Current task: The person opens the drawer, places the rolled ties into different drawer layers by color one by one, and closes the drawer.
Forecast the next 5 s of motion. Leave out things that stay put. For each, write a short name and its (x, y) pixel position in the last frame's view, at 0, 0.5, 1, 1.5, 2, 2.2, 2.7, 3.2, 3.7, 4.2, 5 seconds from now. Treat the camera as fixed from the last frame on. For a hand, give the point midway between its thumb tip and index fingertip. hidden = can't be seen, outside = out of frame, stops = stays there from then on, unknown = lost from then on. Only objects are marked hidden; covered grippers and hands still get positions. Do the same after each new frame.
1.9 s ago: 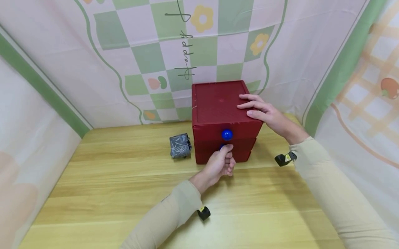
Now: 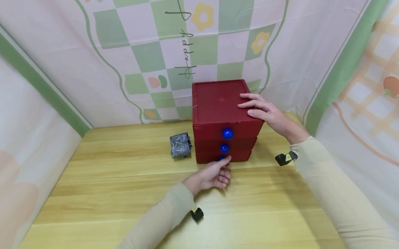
red drawer with blue knob: (224, 157) (224, 156) (224, 157) (224, 157) (224, 162) (225, 166) (227, 174) (229, 178) stops
left hand: (239, 163) (237, 162) (238, 162) (238, 164) (238, 171) (239, 178) (244, 194) (245, 204) (248, 208) (247, 209) (250, 220)

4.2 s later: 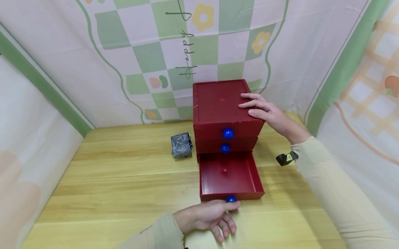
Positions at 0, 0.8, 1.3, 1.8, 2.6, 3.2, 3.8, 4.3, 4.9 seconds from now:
left hand: (248, 208) (250, 220) (231, 163) (193, 123) (182, 123) (186, 131) (188, 137) (191, 137) (195, 142)

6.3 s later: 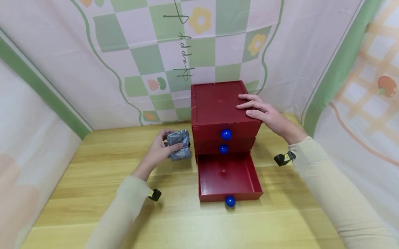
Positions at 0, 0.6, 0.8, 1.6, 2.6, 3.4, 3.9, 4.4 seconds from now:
gray patterned rolled tie: (179, 145) (178, 146) (178, 147) (207, 163) (225, 175) (227, 176) stops
left hand: (187, 138) (185, 139) (186, 140) (214, 155) (236, 168) stops

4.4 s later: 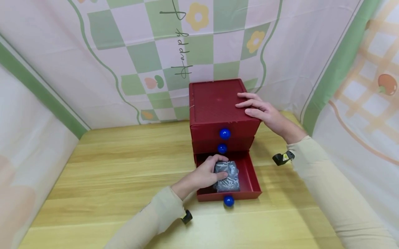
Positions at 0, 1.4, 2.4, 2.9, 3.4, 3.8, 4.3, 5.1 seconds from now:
left hand: (236, 167) (238, 169) (250, 207) (254, 233) (251, 214) (245, 205) (244, 205) (240, 193)

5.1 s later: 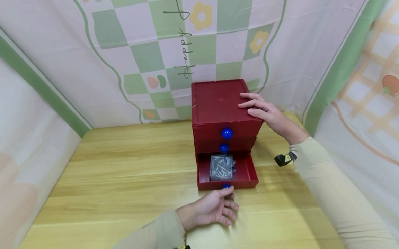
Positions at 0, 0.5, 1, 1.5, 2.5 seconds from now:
red drawer with blue knob: (227, 174) (225, 171) (224, 164) (223, 160) (223, 158)
left hand: (242, 194) (240, 185) (237, 172) (237, 166) (237, 163)

